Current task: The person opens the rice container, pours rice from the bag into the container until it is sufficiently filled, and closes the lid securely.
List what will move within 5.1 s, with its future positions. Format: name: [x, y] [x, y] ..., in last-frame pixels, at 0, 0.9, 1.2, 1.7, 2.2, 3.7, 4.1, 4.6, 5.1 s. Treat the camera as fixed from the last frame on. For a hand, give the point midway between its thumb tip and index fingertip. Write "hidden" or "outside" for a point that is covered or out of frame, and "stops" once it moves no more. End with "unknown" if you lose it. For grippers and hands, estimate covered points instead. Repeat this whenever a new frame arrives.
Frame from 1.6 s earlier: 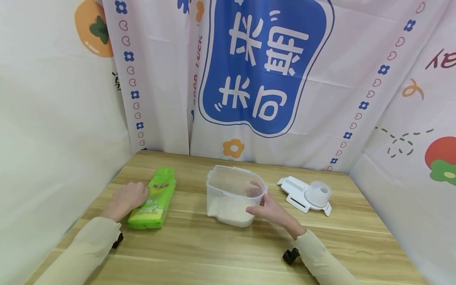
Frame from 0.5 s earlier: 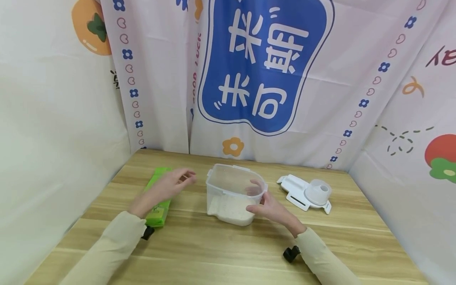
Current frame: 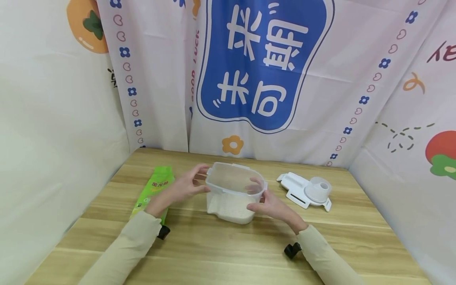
white lid with measuring cup: [306, 191] [306, 191] [306, 191] [306, 191] [306, 191] [304, 189] [302, 188] [303, 186] [301, 180]
left hand: [206, 178] [214, 177] [215, 177] [214, 177] stops
right hand: [242, 192] [250, 192] [259, 186] [279, 175] [293, 175] [304, 182] [303, 180] [304, 176] [303, 167]

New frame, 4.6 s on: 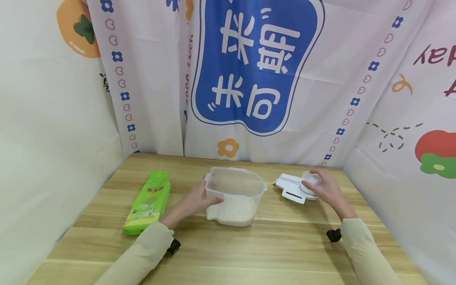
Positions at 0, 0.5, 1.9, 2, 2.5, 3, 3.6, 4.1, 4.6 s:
clear plastic rice container: [234, 198] [234, 198] [234, 199] [234, 199] [234, 201] [233, 203] [233, 207] stops
white lid with measuring cup: [299, 187] [297, 181] [275, 170] [270, 170] [255, 173] [246, 175] [236, 181] stops
right hand: [300, 177] [299, 168] [285, 157] [282, 156] [269, 160] [262, 162] [247, 167] stops

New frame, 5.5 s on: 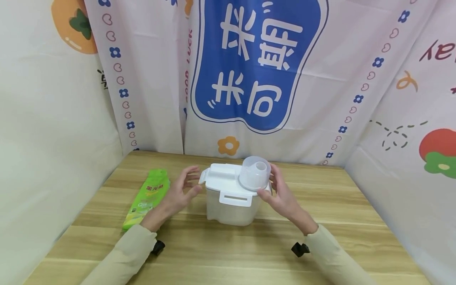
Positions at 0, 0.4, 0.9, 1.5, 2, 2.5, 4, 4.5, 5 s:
left hand: [195, 176] [203, 178] [212, 181] stops
right hand: [256, 177] [252, 184] stops

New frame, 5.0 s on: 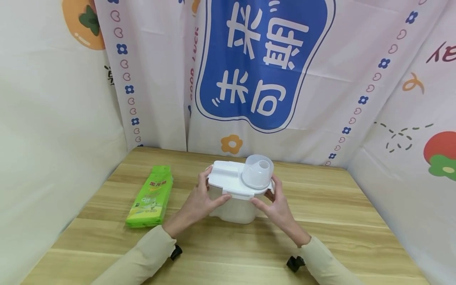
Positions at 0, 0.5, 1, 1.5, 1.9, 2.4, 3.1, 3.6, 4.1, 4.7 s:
left hand: [215, 180] [214, 179] [216, 176] [216, 171] [215, 167] [212, 162] [223, 173] [232, 186] stops
right hand: [254, 185] [262, 174] [261, 172] [260, 176] [258, 178] [251, 183] [247, 182] [247, 186] stops

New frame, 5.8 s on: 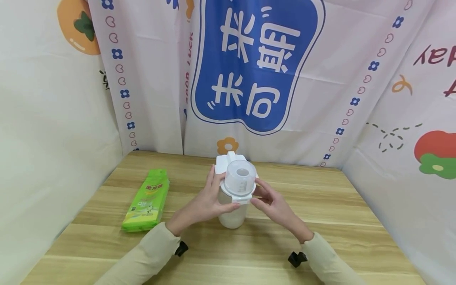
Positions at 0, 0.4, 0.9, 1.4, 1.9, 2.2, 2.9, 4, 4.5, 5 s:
clear plastic rice container: [232, 212] [233, 212] [233, 213] [236, 212] [237, 210] [238, 207] [237, 201] [241, 204] stops
white lid with measuring cup: [237, 176] [237, 176] [239, 177] [243, 178] [244, 177] [243, 175] [243, 173] [245, 174] stops
left hand: [230, 188] [229, 188] [229, 188] [229, 189] [226, 186] [220, 182] [212, 174] [225, 175] stops
right hand: [246, 188] [249, 182] [250, 174] [253, 165] [253, 165] [255, 167] [255, 176] [253, 184] stops

